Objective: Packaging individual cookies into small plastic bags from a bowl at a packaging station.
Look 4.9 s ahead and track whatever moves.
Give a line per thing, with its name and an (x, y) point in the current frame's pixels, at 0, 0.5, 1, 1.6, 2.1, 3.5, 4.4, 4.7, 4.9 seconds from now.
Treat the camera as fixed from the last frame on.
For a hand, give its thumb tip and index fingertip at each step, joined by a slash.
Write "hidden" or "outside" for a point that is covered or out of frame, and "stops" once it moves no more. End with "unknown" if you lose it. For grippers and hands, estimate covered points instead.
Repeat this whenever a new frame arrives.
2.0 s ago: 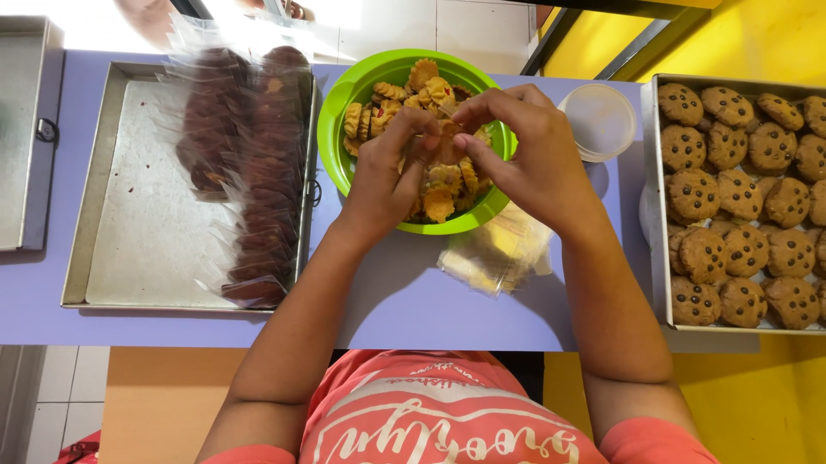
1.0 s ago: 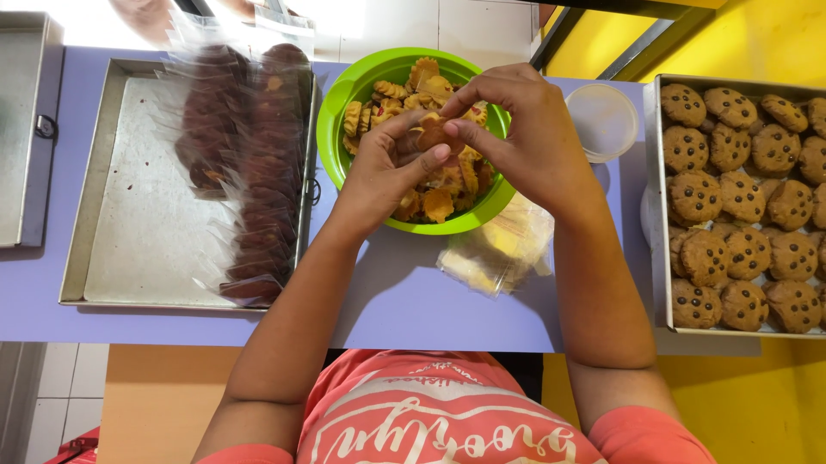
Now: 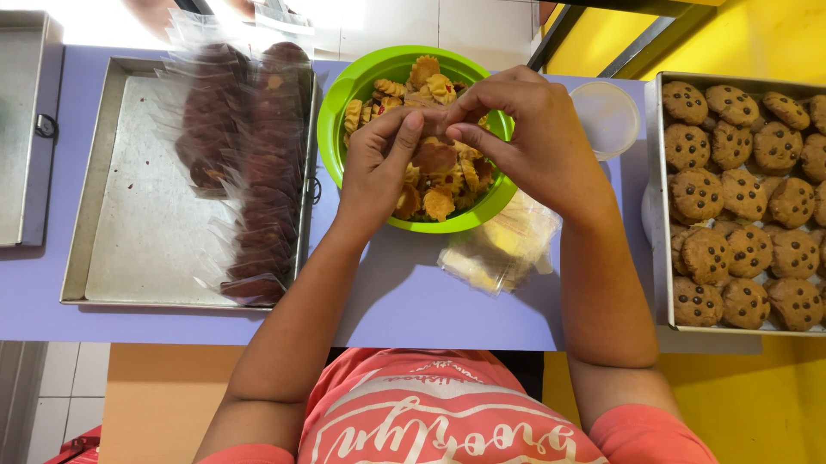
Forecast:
small clear plastic bag: (435, 137) (432, 129) (440, 109) (401, 98) (405, 98) (449, 113) (452, 133) (453, 126) (453, 126)
flower-shaped jam cookie: (435, 157) (433, 158) (448, 139) (408, 113) (411, 115) (445, 135) hidden hidden hidden
flower-shaped jam cookie: hidden hidden hidden hidden hidden (482, 82) (471, 109) (462, 115) (460, 119)
left hand: (418, 116)/(445, 118) (411, 110)/(439, 110) (443, 142)/(431, 110) (407, 112)/(391, 89) (408, 113)/(392, 91) (446, 136)/(433, 96) (456, 148)/(454, 100) stops
right hand: (445, 133)/(451, 127) (441, 126)/(450, 122) (453, 99)/(464, 105) (456, 138)/(483, 114) (453, 152)/(487, 117) (487, 94)/(475, 64) (481, 114)/(472, 95) (474, 114)/(466, 107) (471, 118)/(464, 109)

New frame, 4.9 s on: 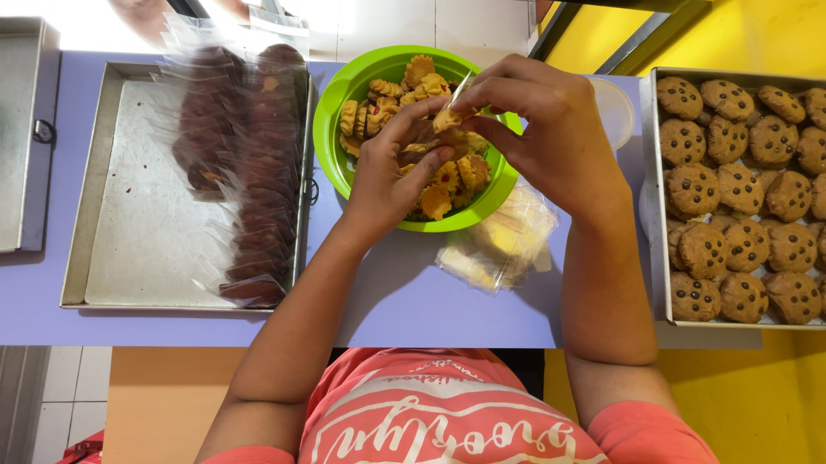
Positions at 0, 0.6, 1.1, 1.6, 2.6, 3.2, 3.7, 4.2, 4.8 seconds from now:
small clear plastic bag: (445, 126) (434, 126) (409, 105) (413, 106) (437, 116) (441, 112) (439, 114) (419, 100) (379, 87)
flower-shaped jam cookie: hidden (440, 150) (414, 133) (416, 133) (443, 129) (448, 128) (450, 131) (431, 125) hidden
flower-shaped jam cookie: (452, 119) (430, 115) (397, 100) (401, 101) (428, 113) (439, 119) (435, 123) (410, 112) (373, 98)
flower-shaped jam cookie: hidden hidden hidden hidden (454, 89) (464, 87) (458, 90) (501, 50) (455, 110)
left hand: (451, 149)/(450, 102) (434, 130)/(439, 102) (387, 104)/(396, 94) (394, 110)/(399, 91) (424, 126)/(426, 103) (438, 139)/(429, 114) (455, 152)/(429, 108) (434, 130)/(419, 97) (399, 111)/(369, 93)
right hand: (463, 117)/(455, 109) (444, 118)/(446, 88) (457, 189)/(473, 152) (488, 160)/(473, 140) (475, 85)/(470, 71) (484, 82)/(473, 76) (468, 84)/(463, 82) (523, 50)/(540, 29) (441, 115)/(455, 98)

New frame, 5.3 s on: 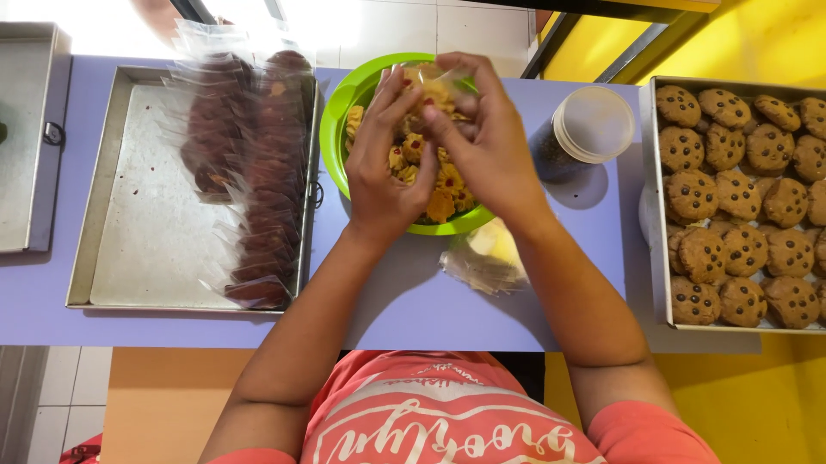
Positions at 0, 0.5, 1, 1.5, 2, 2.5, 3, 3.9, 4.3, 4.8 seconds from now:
small clear plastic bag: (427, 94) (441, 109) (450, 112) (455, 115) (458, 118) (454, 121) (448, 118) (449, 115) (445, 112) (428, 107)
flower-shaped jam cookie: (434, 98) (458, 120) (462, 127) (461, 135) (467, 131) (468, 134) (457, 131) (452, 129) (443, 131) (440, 119)
left hand: (427, 136)/(416, 90) (429, 129)/(395, 75) (433, 134)/(426, 97) (433, 131)/(434, 109) (445, 146)/(431, 93) (430, 134)/(434, 99) (421, 125)/(430, 104) (418, 126)/(430, 96) (416, 126)/(428, 94) (429, 132)/(417, 92)
right hand: (423, 111)/(437, 69) (465, 127)/(472, 65) (489, 110)/(480, 105) (474, 142)/(467, 108) (474, 140)/(476, 126) (478, 140)/(480, 131) (470, 135)/(470, 125) (461, 109)/(464, 105) (454, 125)/(471, 125) (498, 77)/(462, 88)

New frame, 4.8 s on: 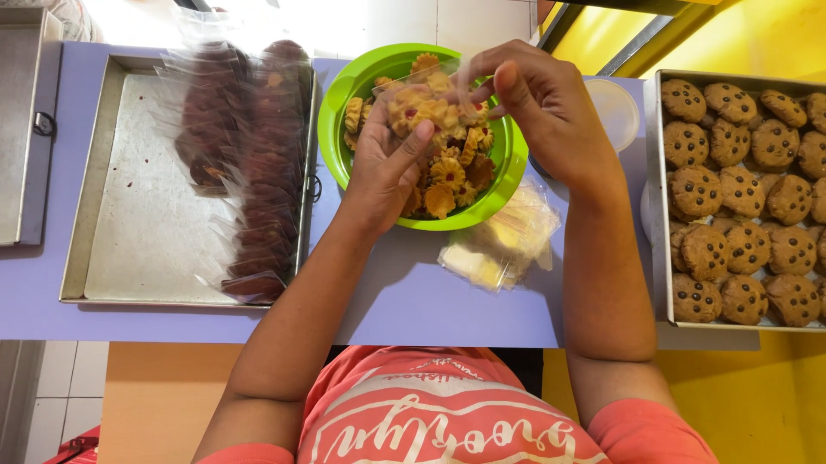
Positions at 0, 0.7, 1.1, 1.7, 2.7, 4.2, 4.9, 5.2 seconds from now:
small clear plastic bag: (429, 101) (444, 118) (443, 133) (341, 121) (151, 70) (166, 98) stops
flower-shaped jam cookie: (440, 113) (448, 128) (444, 136) (339, 131) (142, 66) (160, 97) stops
small clear plastic bag: hidden hidden hidden hidden hidden (514, 234) (522, 204) (480, 175)
left hand: (429, 127)/(417, 85) (431, 123)/(427, 111) (420, 114)/(412, 114) (290, 97)/(287, 106) (89, 29)/(87, 25) (499, 258)/(511, 254) (500, 178)/(502, 150) (477, 172)/(476, 126)
right hand: (501, 70)/(463, 81) (467, 108)/(476, 107) (464, 116)/(467, 114) (455, 108)/(478, 61) (527, 156)/(544, 139) (564, 140)/(585, 121) (564, 182)/(575, 113) (508, 162)/(545, 128)

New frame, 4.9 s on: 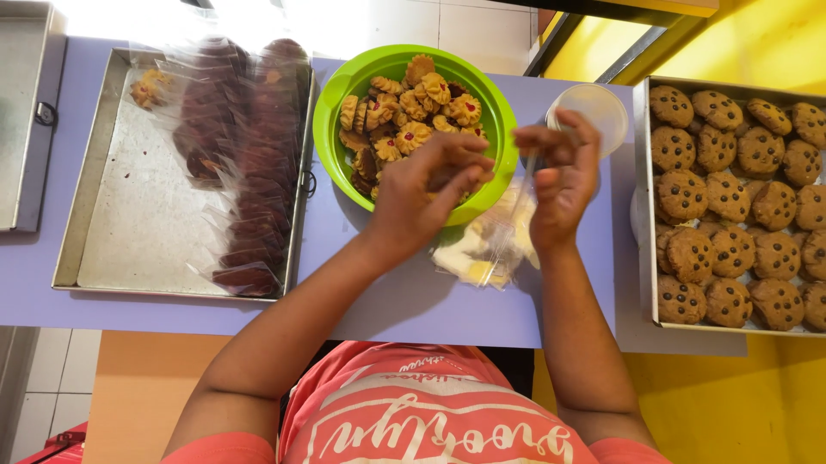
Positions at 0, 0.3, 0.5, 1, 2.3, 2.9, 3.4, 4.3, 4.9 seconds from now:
small clear plastic bag: (506, 200) (467, 173) (469, 170) (471, 168) (475, 171) (480, 160) (383, 94) (418, 109) (430, 130)
flower-shaped jam cookie: hidden hidden hidden hidden hidden hidden hidden (508, 92) (479, 112)
left hand: (484, 174)/(486, 146) (462, 168)/(462, 123) (450, 156)/(452, 123) (457, 159)/(457, 160) (465, 172)/(484, 163) (462, 168)/(479, 149) (355, 104)/(354, 80) (398, 123)/(405, 91) (406, 125)/(419, 93)
right hand: (545, 178)/(558, 112) (494, 160)/(530, 127) (495, 156)/(526, 132) (479, 162)/(491, 151) (478, 174)/(474, 166) (477, 181)/(470, 162) (501, 128)/(501, 115) (519, 95)/(527, 91) (501, 114)/(488, 125)

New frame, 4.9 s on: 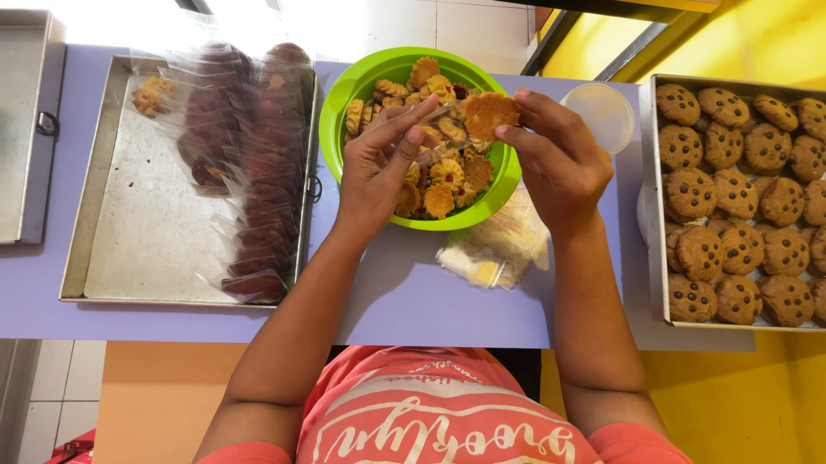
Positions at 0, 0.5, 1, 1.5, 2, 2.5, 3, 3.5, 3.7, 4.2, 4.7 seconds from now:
small clear plastic bag: (439, 133) (441, 137) (448, 147) (445, 141) (440, 136) (436, 140) (435, 149) (439, 150) (443, 153) (402, 92) (404, 91)
flower-shaped jam cookie: (489, 115) (474, 128) (456, 136) (450, 135) (439, 132) (432, 140) (428, 147) (427, 149) (433, 145) (366, 106) (364, 106)
left hand: (415, 129)/(428, 97) (415, 128)/(425, 98) (432, 137)/(440, 103) (434, 144)/(396, 81) (443, 155)/(403, 87) (449, 168)/(401, 78) (453, 178)/(405, 81) (454, 181)/(420, 90) (440, 157)/(441, 134) (376, 109)/(378, 109) (373, 108)/(375, 110)
right hand: (511, 116)/(498, 127) (502, 127)/(485, 139) (476, 136)/(470, 144) (470, 139)/(475, 141) (456, 149)/(467, 125) (450, 153)/(457, 128) (449, 155)/(457, 137) (451, 148)/(464, 135) (457, 141)/(467, 131) (452, 150)/(450, 143) (406, 199)/(410, 186)

